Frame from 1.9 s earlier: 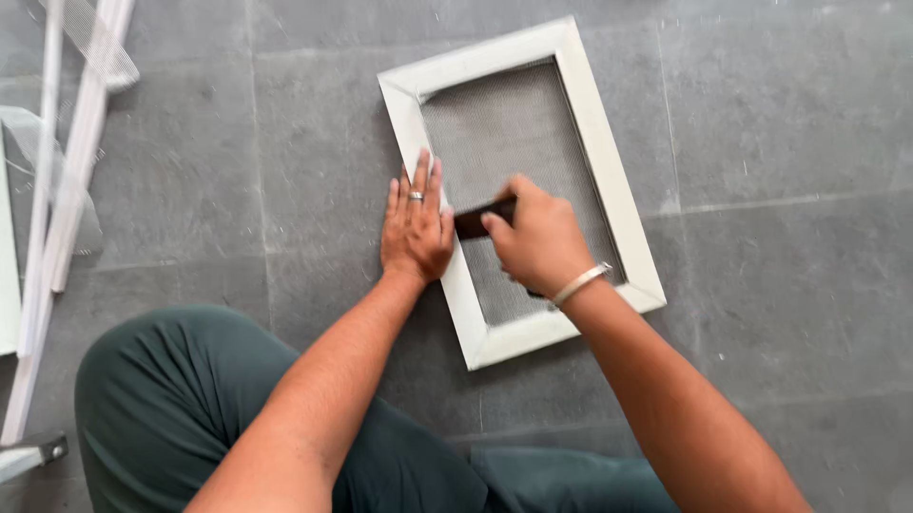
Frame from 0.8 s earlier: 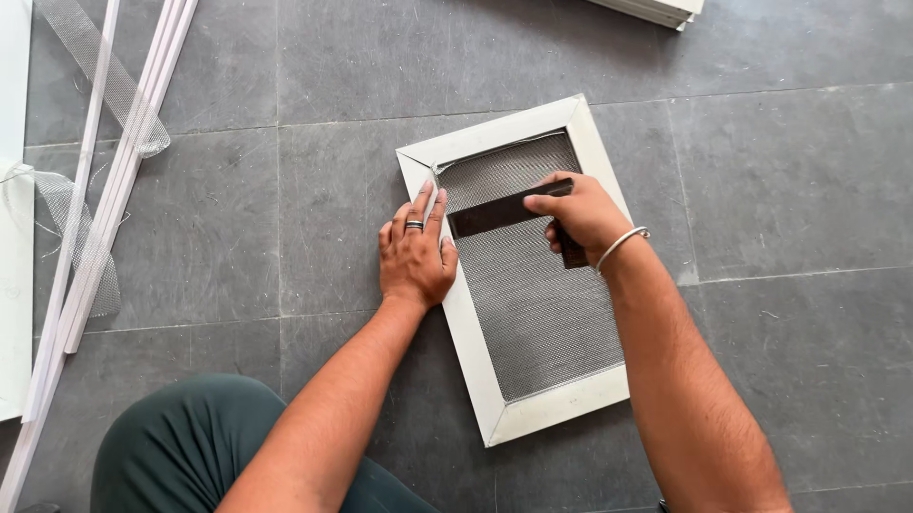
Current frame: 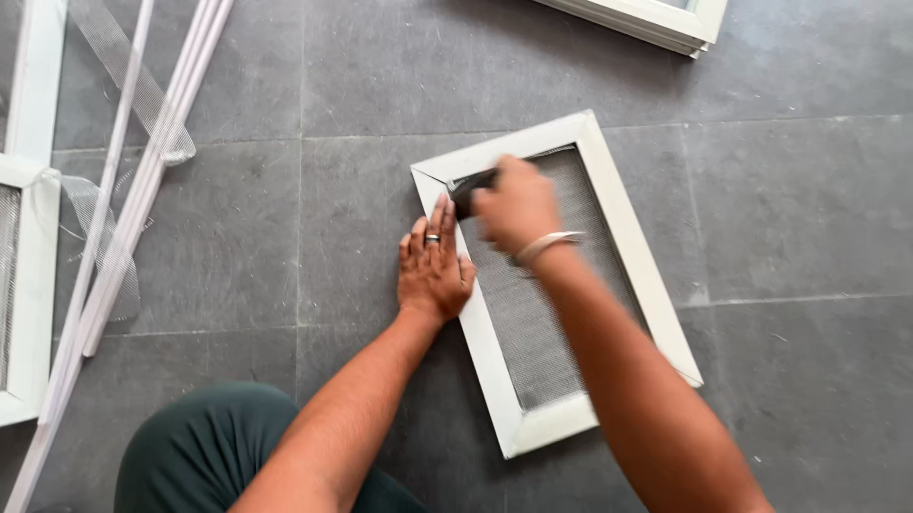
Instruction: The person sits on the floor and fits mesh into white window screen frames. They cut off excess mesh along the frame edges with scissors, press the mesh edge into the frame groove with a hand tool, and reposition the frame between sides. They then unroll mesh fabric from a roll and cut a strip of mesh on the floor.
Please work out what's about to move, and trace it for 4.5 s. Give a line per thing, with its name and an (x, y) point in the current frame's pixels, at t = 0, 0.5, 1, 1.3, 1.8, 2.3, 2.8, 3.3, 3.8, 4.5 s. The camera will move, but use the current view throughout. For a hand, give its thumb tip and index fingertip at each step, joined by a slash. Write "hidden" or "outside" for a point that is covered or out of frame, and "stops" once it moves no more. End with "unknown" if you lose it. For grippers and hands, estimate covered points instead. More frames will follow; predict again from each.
small white mesh screen frame: (552, 278) (547, 281) (545, 278) (540, 270) (550, 282) (570, 304) (569, 301) (572, 304) stops
dark metal try square: (482, 188) (504, 179) (544, 282) (601, 405) (781, 454) (782, 422) (778, 421) stops
left hand: (463, 260)/(445, 201) (461, 258)/(439, 199) (460, 261)/(437, 204) (457, 261)/(435, 204) (492, 372)/(503, 342) (491, 471)/(528, 426) (496, 473)/(526, 417) (503, 467)/(532, 427) (503, 480)/(531, 421) (505, 481)/(540, 432)
right hand: (488, 186)/(502, 182) (495, 174)/(501, 171) (550, 286)/(561, 283) (603, 404)/(608, 404) (808, 468)/(811, 466) (806, 439)/(809, 436) (803, 439)/(803, 430) stops

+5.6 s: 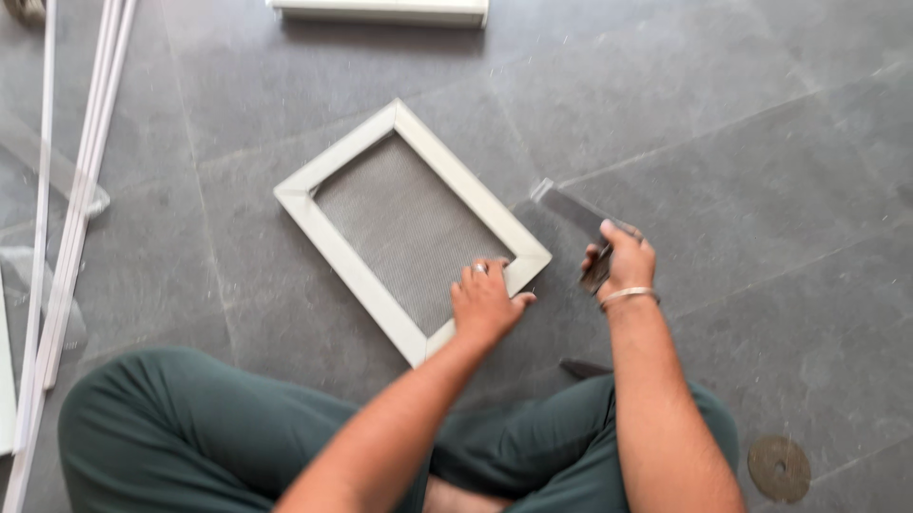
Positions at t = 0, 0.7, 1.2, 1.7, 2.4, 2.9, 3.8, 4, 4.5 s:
small white mesh screen frame: (411, 231) (415, 228) (443, 218) (473, 217) (476, 224) (466, 231) (486, 246) (482, 241) (474, 237)
dark metal try square: (591, 224) (593, 211) (621, 198) (607, 199) (594, 207) (576, 213) (560, 237) (530, 248) (436, 268)
left hand: (532, 298)/(500, 264) (528, 279)/(508, 251) (562, 242)/(546, 217) (459, 259)/(458, 230) (446, 291)/(437, 253) (452, 303)/(437, 263) (421, 289)/(417, 274) (332, 271)/(327, 260) (360, 267)/(345, 249)
right hand: (608, 222)/(614, 227) (607, 211)/(610, 216) (634, 201)/(635, 206) (619, 204)/(621, 209) (611, 210)/(614, 219) (593, 218)/(596, 223) (575, 236)/(579, 242) (545, 245)/(554, 248) (446, 264)/(452, 265)

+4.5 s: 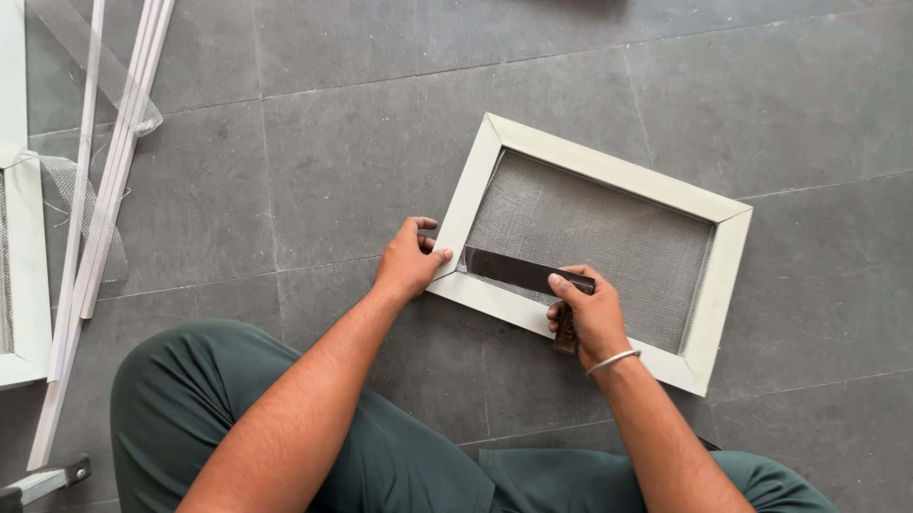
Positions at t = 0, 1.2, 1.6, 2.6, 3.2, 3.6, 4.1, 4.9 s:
dark metal try square: (539, 278) (554, 272) (539, 279) (527, 261) (537, 245) (516, 223) (524, 228) (537, 274)
left hand: (448, 252)/(432, 227) (444, 265)/(434, 232) (451, 262)/(428, 224) (443, 260)/(436, 231) (465, 214)/(450, 167) (474, 219)/(490, 173) stops
right hand: (554, 277)/(558, 277) (573, 271)/(577, 276) (558, 280)/(563, 284) (542, 259)/(548, 264) (550, 244)/(558, 247) (525, 223)/(533, 226) (531, 229)/(537, 231) (551, 274)/(560, 279)

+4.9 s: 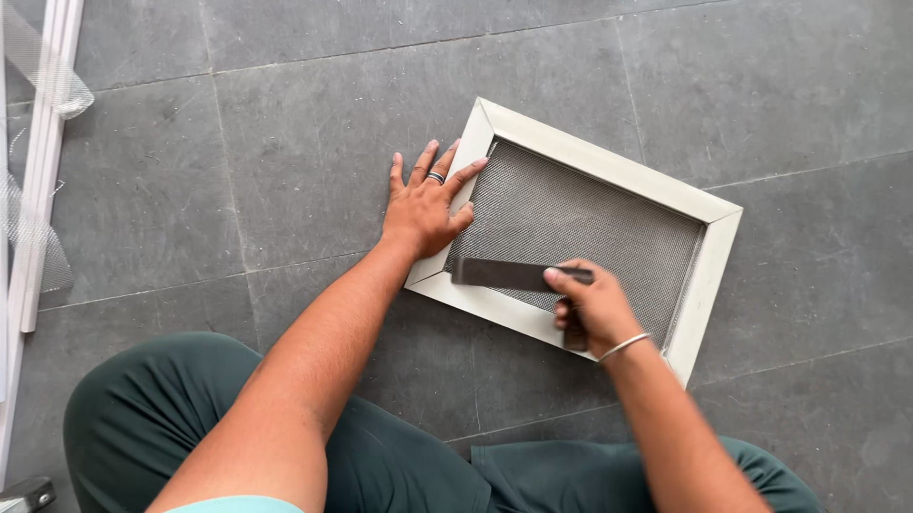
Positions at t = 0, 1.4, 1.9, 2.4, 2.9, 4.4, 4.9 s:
small white mesh screen frame: (575, 242) (576, 241) (575, 239) (571, 241) (570, 244) (548, 206) (550, 213)
dark metal try square: (534, 278) (529, 275) (511, 277) (812, 310) (806, 339) stops
left hand: (468, 211)/(483, 160) (465, 211)/(482, 160) (464, 210)/(480, 159) (464, 207)/(471, 157) (500, 326)/(498, 280) (418, 251)/(422, 203) (420, 252)/(425, 192)
right hand: (546, 274)/(554, 277) (541, 277)/(551, 284) (518, 279)/(531, 290) (841, 306)/(825, 313) (695, 351)/(673, 323) (634, 369)/(611, 338) (630, 367)/(605, 326)

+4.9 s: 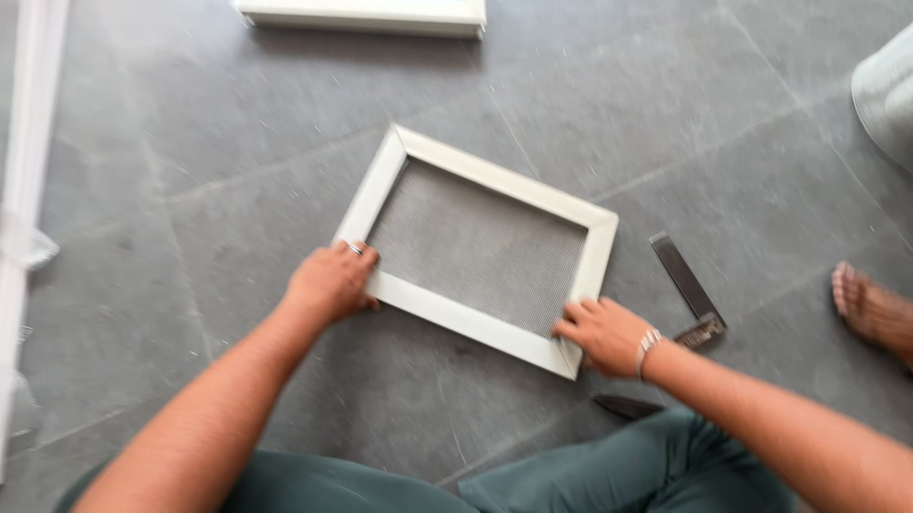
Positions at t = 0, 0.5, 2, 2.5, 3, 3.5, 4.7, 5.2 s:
small white mesh screen frame: (476, 248) (475, 267) (487, 280) stops
dark metal try square: (693, 294) (693, 294) (445, 229) (444, 230) (423, 226) (408, 220) (441, 241) (448, 218)
left hand: (374, 308)/(368, 257) (392, 343)/(384, 293) (390, 210)/(376, 167) (389, 203)/(375, 167) (389, 203)/(376, 167) (389, 203)/(375, 169) (383, 198)/(376, 168) (381, 198)/(377, 168)
right hand: (585, 365)/(552, 332) (634, 330)/(650, 287) (460, 235)/(465, 250) (460, 236)/(464, 253) (438, 232)/(445, 251) (418, 229)/(426, 245) (459, 246)/(460, 261) (467, 223)/(470, 239)

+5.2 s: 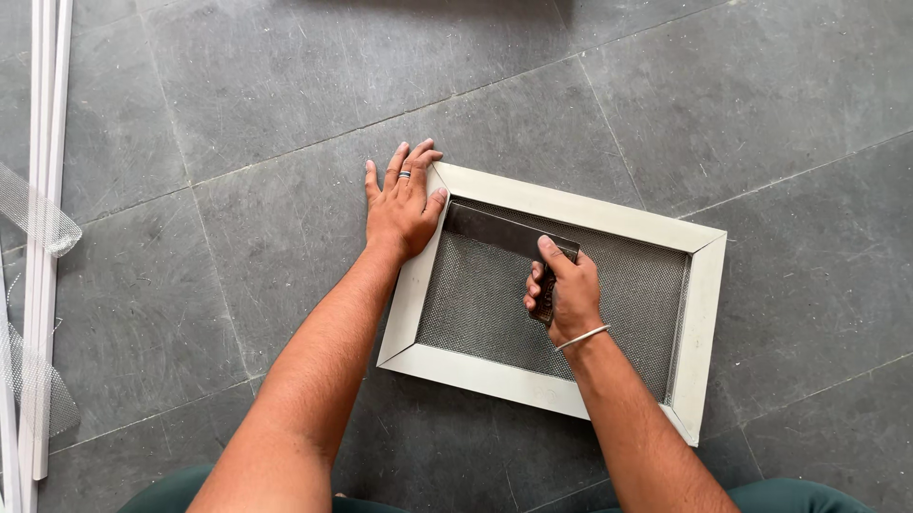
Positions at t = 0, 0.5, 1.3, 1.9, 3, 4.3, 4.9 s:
small white mesh screen frame: (555, 299) (551, 294) (554, 295) (554, 298) (552, 297) (563, 299) (499, 314)
dark metal try square: (529, 242) (516, 210) (534, 234) (533, 242) (519, 224) (823, 358) (839, 411)
left hand: (439, 192)/(435, 154) (442, 191)/(435, 155) (440, 191)/(436, 154) (440, 192)/(435, 155) (441, 193)/(434, 155) (576, 378)/(557, 331) (313, 323)/(397, 324)
right hand: (545, 238)/(546, 256) (524, 194)/(526, 213) (551, 228)/(550, 246) (551, 240)/(548, 259) (528, 216)/(534, 237) (770, 362)/(800, 345) (648, 360)/(623, 327)

